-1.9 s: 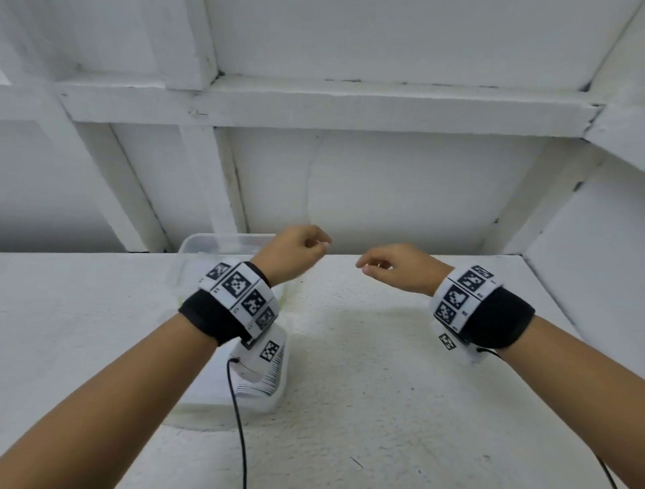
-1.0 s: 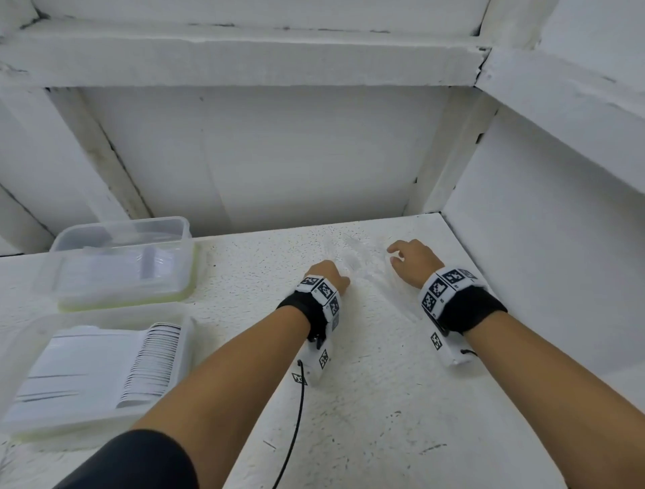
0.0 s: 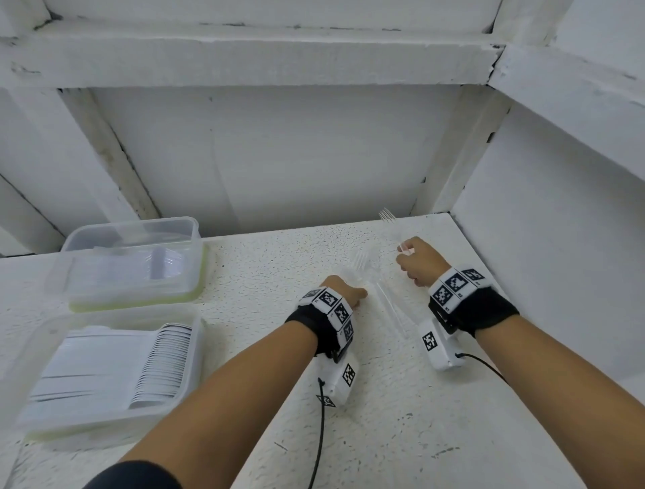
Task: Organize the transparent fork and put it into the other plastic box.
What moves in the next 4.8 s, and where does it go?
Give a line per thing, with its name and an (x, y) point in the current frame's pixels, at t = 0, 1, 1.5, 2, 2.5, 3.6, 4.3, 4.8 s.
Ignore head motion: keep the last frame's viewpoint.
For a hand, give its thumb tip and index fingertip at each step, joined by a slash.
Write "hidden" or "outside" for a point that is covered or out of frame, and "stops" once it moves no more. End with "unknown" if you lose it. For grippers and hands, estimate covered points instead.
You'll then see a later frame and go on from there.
bunch of transparent plastic forks: (383, 272) (395, 264) (375, 275) (341, 277) (282, 376) (245, 402) (215, 418) (229, 410)
left hand: (365, 291)/(357, 301) (390, 289)/(372, 295) (335, 283)/(328, 288) (306, 291)/(297, 299) (295, 357)/(274, 373) (237, 371)/(262, 358) (240, 372)/(259, 392) (232, 361)/(244, 377)
right hand: (398, 257)/(398, 253) (401, 261)/(408, 266) (370, 276)/(388, 278) (330, 263)/(329, 274) (291, 306)/(292, 328) (264, 328)/(267, 342) (252, 334)/(277, 320) (261, 326)/(269, 347)

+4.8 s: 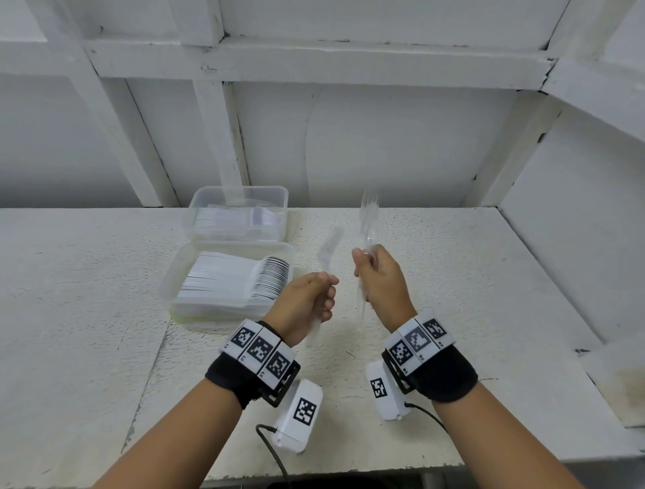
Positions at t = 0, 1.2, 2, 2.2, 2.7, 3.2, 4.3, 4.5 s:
bunch of transparent plastic forks: (361, 257) (337, 279) (331, 286) (330, 289) (330, 278) (296, 268) (238, 180) (237, 191)
left hand: (329, 272)/(339, 281) (341, 277)/(345, 279) (332, 273)/(336, 280) (334, 276)/(336, 281) (338, 271)/(339, 274) (305, 270)/(312, 274) (210, 180)/(207, 188) (217, 197)/(228, 201)
right hand: (354, 247)/(358, 264) (354, 255)/(358, 252) (343, 273)/(329, 260) (350, 263)/(347, 254) (358, 245)/(329, 253) (324, 253)/(320, 221) (261, 172)/(264, 171) (254, 179)/(256, 178)

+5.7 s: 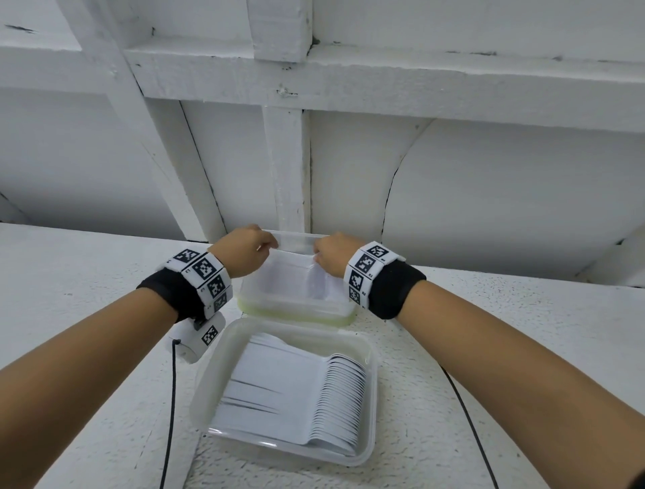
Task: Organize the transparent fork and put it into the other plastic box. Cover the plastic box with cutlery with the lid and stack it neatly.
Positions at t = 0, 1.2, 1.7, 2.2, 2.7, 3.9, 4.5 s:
bunch of transparent plastic forks: (292, 257) (283, 254) (280, 255) (279, 254) hidden hidden hidden
plastic box of white cutlery: (288, 391) (288, 391) (288, 391) (288, 391) (288, 391) (517, 479) outside
left hand: (262, 243)/(274, 242) (245, 247)/(248, 235) (245, 248)/(248, 235) (245, 247)/(249, 235) (230, 259)/(231, 252) (426, 404)/(422, 399) (321, 456)/(327, 407)
right hand: (322, 252)/(325, 257) (311, 253)/(296, 252) (306, 253)/(298, 258) (299, 250)/(300, 258) (329, 244)/(325, 250) (606, 452)/(599, 420) (535, 461)/(528, 414)

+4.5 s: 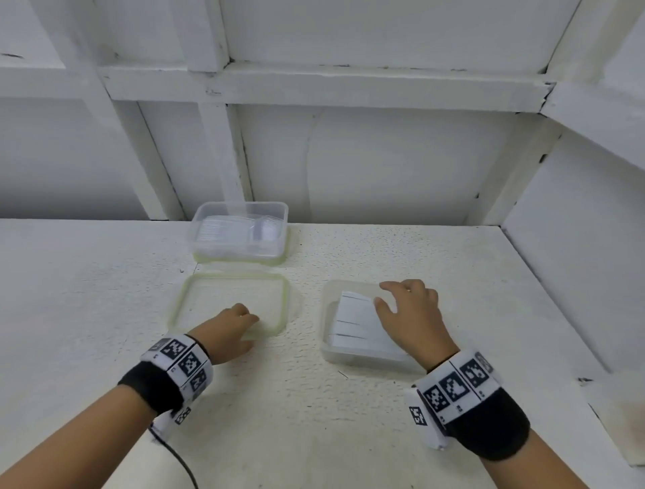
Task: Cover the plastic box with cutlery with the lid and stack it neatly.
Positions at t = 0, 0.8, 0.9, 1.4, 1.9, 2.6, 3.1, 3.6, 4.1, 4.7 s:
clear lid with green rim: (232, 303) (279, 273) (299, 265) (380, 308) (381, 318) (379, 319) (385, 317) (383, 318) (364, 321) (364, 321)
left hand: (254, 337)/(260, 312) (244, 252)/(241, 222) (250, 251)/(237, 220) (327, 283)/(320, 278) (329, 292)/(324, 285) (325, 293)/(336, 287) (374, 362)/(373, 309) (369, 366)/(365, 327) (376, 353)/(374, 311) (210, 227)/(213, 224)
right hand: (373, 295)/(378, 279) (320, 272)/(316, 265) (355, 262)/(352, 253) (439, 291)/(443, 287) (439, 301)/(439, 295) (441, 307)/(429, 313) (404, 303)/(405, 275) (381, 304)/(382, 289) (383, 303)/(383, 279) (290, 220)/(299, 215)

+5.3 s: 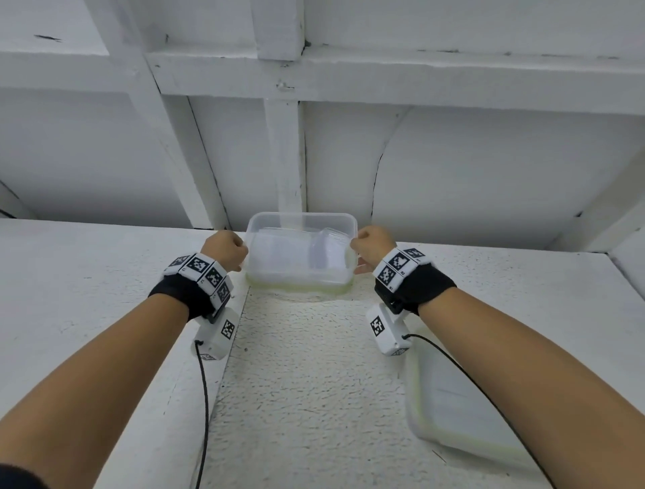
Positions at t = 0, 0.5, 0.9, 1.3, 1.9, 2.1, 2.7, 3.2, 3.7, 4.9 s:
plastic box of transparent forks: (300, 251) (305, 340) (308, 364) stops
clear lid with green rim: hidden (300, 267) (300, 267) (300, 267) (302, 261) (305, 236) (316, 358) (311, 367) (308, 368) (305, 365)
left hand: (239, 246)/(239, 255) (230, 336)/(227, 343) (233, 342)/(226, 355) (238, 247)/(237, 246) (238, 258)/(242, 254) (236, 239)/(233, 235) (218, 342)/(238, 348) (238, 335)/(234, 318) (244, 340)/(241, 335) (247, 332)/(241, 312)
right hand: (353, 244)/(352, 245) (375, 342)/(372, 310) (368, 334)/(374, 310) (362, 251)/(364, 246) (364, 260)/(367, 259) (381, 237)/(375, 227) (390, 356)/(384, 319) (377, 374)/(376, 332) (376, 363)/(378, 336) (382, 358)/(380, 344)

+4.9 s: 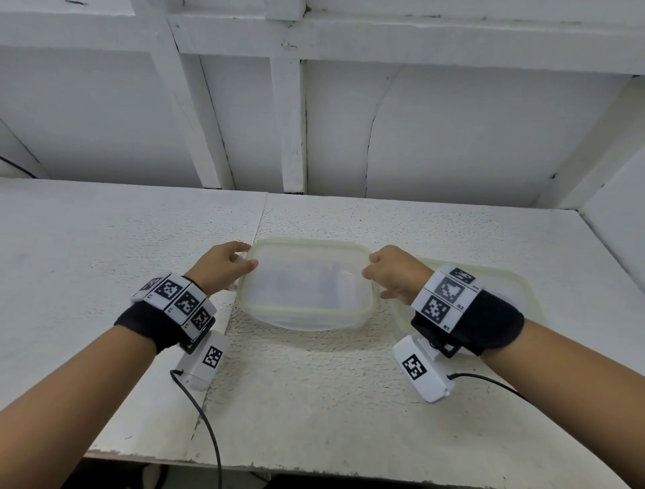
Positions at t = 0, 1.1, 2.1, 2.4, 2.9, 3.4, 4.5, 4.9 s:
plastic box of transparent forks: (306, 290) (306, 290) (306, 290) (306, 290) (306, 290) (308, 287) (302, 207) (307, 200)
clear lid with green rim: (306, 277) (308, 278) (311, 278) (311, 277) (310, 278) (308, 277) (302, 195) (307, 189)
left hand: (256, 258)/(250, 246) (252, 261)/(251, 271) (306, 322)/(307, 277) (306, 319)/(305, 277) (306, 318)/(307, 276) (246, 261)/(244, 258) (255, 188)/(262, 181) (292, 187)/(304, 188)
right hand: (371, 276)/(370, 270) (374, 284)/(369, 284) (325, 257)/(327, 248) (325, 258)/(327, 246) (325, 256)/(327, 247) (366, 272)/(363, 267) (344, 190)/(345, 191) (394, 212)/(391, 207)

